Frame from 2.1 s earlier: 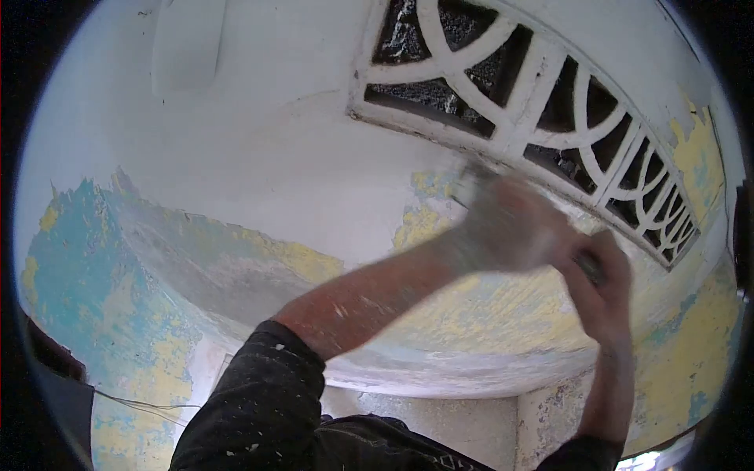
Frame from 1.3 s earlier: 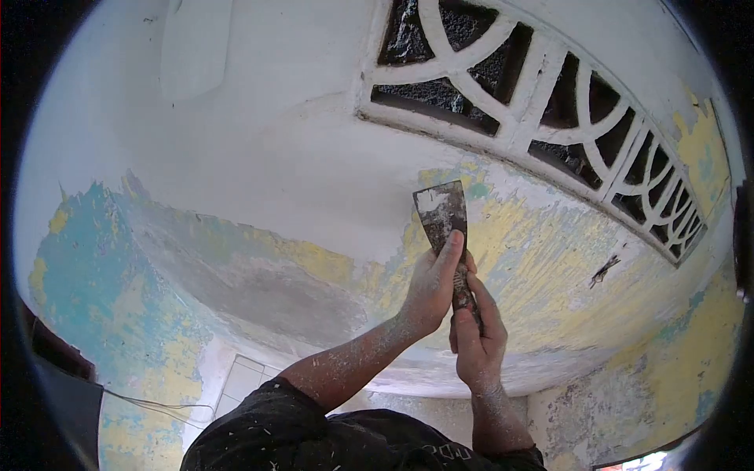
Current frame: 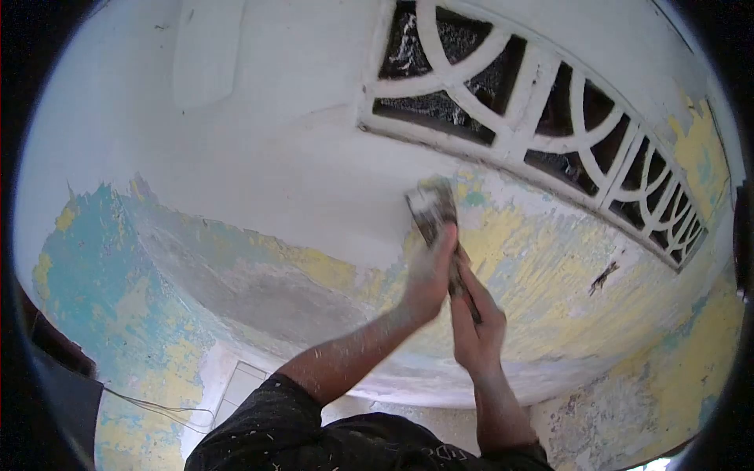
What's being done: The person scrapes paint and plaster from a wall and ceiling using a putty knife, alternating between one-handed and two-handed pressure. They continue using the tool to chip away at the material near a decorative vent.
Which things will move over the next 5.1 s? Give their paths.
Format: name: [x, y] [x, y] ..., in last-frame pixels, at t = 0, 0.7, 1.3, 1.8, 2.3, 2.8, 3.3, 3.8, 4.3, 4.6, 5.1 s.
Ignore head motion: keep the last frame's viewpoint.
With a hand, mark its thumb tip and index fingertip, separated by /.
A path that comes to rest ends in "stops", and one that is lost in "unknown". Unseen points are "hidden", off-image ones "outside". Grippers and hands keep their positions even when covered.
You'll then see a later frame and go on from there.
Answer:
metal putty knife: [443, 239] [447, 242] [454, 236] [487, 262] [481, 269] [485, 253] [511, 240] [490, 269] [471, 242] [406, 314] [409, 315]
left hand: [448, 221]/[461, 254] [449, 223]/[464, 258] [460, 216]/[471, 248] [496, 251]/[494, 275] [495, 261]/[491, 286] [503, 243]/[497, 260] [523, 244]/[515, 262] [510, 258]/[505, 275] [478, 236]/[478, 258] [401, 293]/[421, 316] [396, 292]/[419, 317]
right hand: [460, 293]/[466, 258] [458, 296]/[466, 261] [467, 297]/[479, 260] [489, 322]/[500, 291] [482, 325]/[490, 296] [492, 305]/[502, 273] [510, 302]/[518, 274] [491, 321]/[501, 292] [469, 301]/[478, 272] [415, 360]/[419, 333] [417, 356]/[419, 339]

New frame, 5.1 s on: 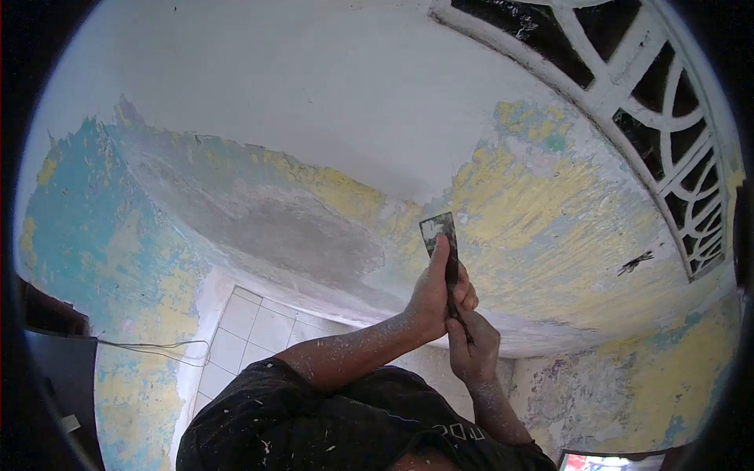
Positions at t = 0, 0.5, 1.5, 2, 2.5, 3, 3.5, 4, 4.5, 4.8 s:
metal putty knife: [448, 265] [449, 248] [449, 259] [444, 240] [440, 228] [456, 256] [460, 276] [454, 237] [448, 244] [448, 239]
left hand: [436, 235]/[461, 270] [442, 225]/[462, 263] [437, 229]/[457, 274] [435, 211]/[454, 260] [431, 203]/[457, 244] [447, 230]/[467, 270] [449, 233]/[465, 277] [450, 209]/[469, 252] [449, 219]/[463, 262] [452, 212]/[462, 256]
right hand: [450, 315]/[454, 294] [454, 300]/[455, 282] [445, 305]/[443, 286] [441, 294]/[440, 274] [441, 284]/[440, 262] [450, 307]/[448, 285] [451, 314]/[450, 292] [447, 291]/[447, 267] [437, 302]/[439, 275] [435, 295]/[439, 266]

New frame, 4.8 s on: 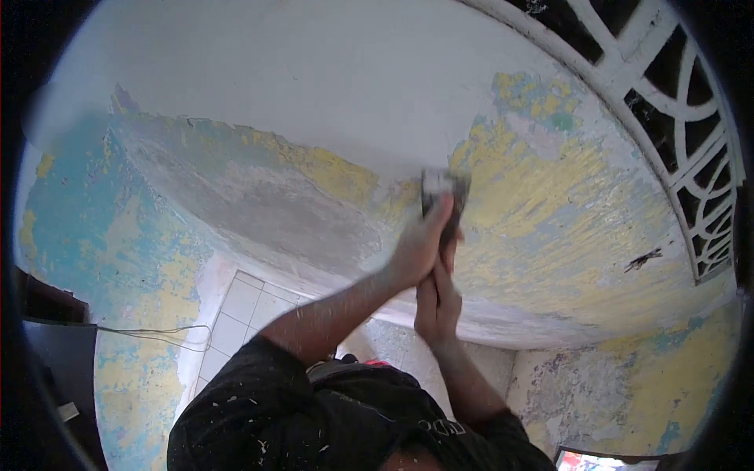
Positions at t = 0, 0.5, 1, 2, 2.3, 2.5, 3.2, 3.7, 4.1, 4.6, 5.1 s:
metal putty knife: [444, 224] [427, 226] [414, 212] [414, 263] [408, 248] [415, 224] [413, 221] [404, 250] [412, 251] [422, 230] [422, 232]
left hand: [448, 194]/[458, 242] [433, 185]/[449, 217] [416, 179]/[424, 221] [420, 220]/[421, 258] [415, 212]/[420, 251] [421, 188]/[426, 231] [419, 180]/[426, 229] [415, 204]/[418, 248] [424, 211]/[428, 249] [430, 195]/[434, 236] [429, 202]/[433, 242]
right hand: [430, 283]/[434, 252] [415, 277]/[435, 242] [404, 246]/[401, 248] [397, 277]/[391, 271] [397, 276]/[393, 269] [401, 257]/[396, 245] [395, 259]/[385, 244] [390, 274]/[388, 253] [400, 277]/[395, 257] [405, 268]/[396, 261] [408, 265]/[397, 262]

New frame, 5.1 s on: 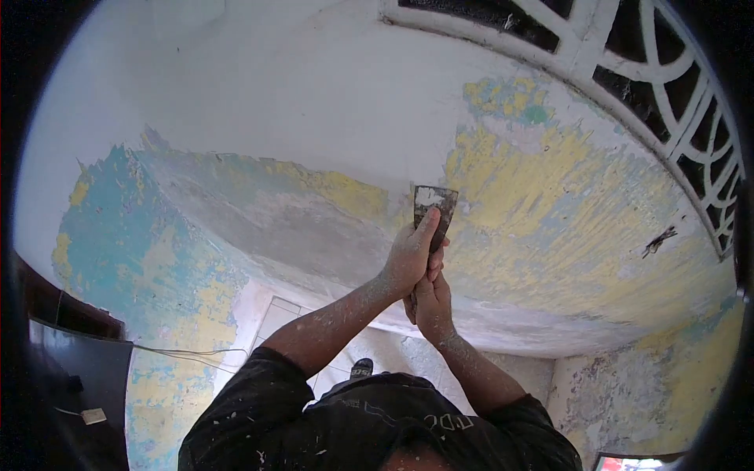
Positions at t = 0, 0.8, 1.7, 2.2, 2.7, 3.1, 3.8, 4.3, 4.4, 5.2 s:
metal putty knife: [431, 238] [441, 215] [437, 237] [442, 240] [446, 198] [454, 184] [433, 263] [436, 232] [434, 235] [453, 186]
left hand: [431, 209]/[442, 246] [440, 191]/[451, 233] [439, 207]/[446, 232] [445, 230]/[443, 244] [446, 176]/[452, 201] [461, 180]/[455, 188] [433, 227]/[438, 248] [436, 201]/[442, 226] [435, 207]/[442, 232] [450, 163]/[456, 187]
right hand: [422, 270]/[412, 268] [430, 255]/[439, 231] [424, 272]/[421, 257] [430, 281]/[423, 264] [442, 241]/[429, 228] [445, 233]/[434, 219] [419, 284]/[422, 260] [427, 270]/[420, 255] [424, 270]/[417, 255] [441, 238]/[435, 217]

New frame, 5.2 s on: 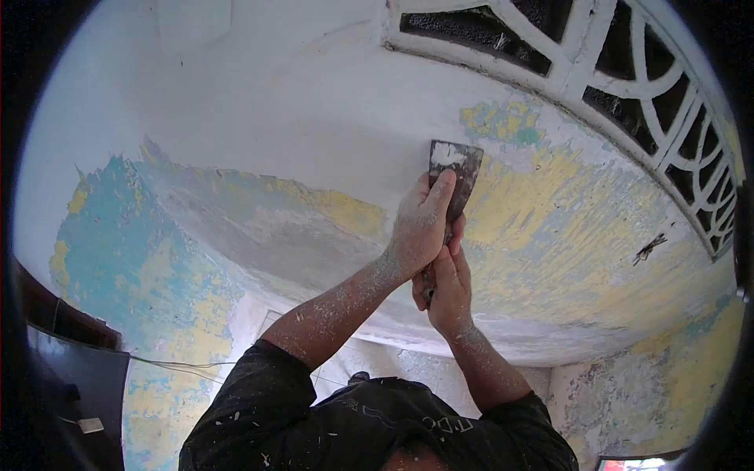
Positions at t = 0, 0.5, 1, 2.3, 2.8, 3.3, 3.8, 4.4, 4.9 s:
metal putty knife: [449, 205] [433, 267] [438, 259] [445, 213] [454, 193] [435, 265] [432, 269] [431, 243] [435, 233]
left hand: [446, 184]/[452, 206] [437, 238]/[440, 256] [438, 237]/[443, 259] [445, 179]/[452, 205] [456, 155]/[465, 182] [439, 233]/[448, 272] [439, 236]/[441, 275] [437, 211]/[441, 252] [443, 198]/[450, 238]
right hand: [437, 254]/[431, 234] [427, 295]/[419, 281] [431, 292]/[427, 274] [435, 253]/[426, 239] [449, 231]/[435, 217] [434, 285]/[413, 296] [426, 286]/[406, 301] [425, 267]/[407, 285] [438, 259]/[413, 281]

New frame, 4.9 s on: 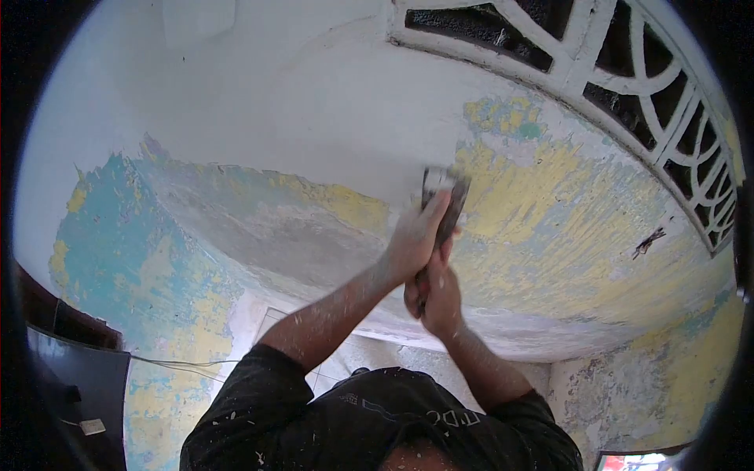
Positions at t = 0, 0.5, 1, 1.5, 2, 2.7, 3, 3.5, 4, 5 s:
metal putty knife: [438, 226] [438, 258] [443, 237] [434, 262] [427, 243] [438, 205] [423, 261] [433, 222] [439, 199] [436, 234]
left hand: [447, 191]/[453, 231] [445, 222]/[448, 261] [450, 206]/[453, 247] [442, 225]/[446, 263] [434, 208]/[442, 247] [441, 174]/[446, 219] [431, 217]/[436, 258] [440, 197]/[446, 240] [443, 163]/[451, 211] [444, 197]/[449, 240]
right hand: [442, 252]/[416, 274] [434, 276]/[415, 285] [438, 260]/[420, 278] [436, 276]/[412, 286] [422, 267]/[404, 278] [426, 239]/[409, 255] [417, 273]/[399, 288] [420, 253]/[406, 268] [427, 239]/[409, 254] [422, 268]/[411, 274]

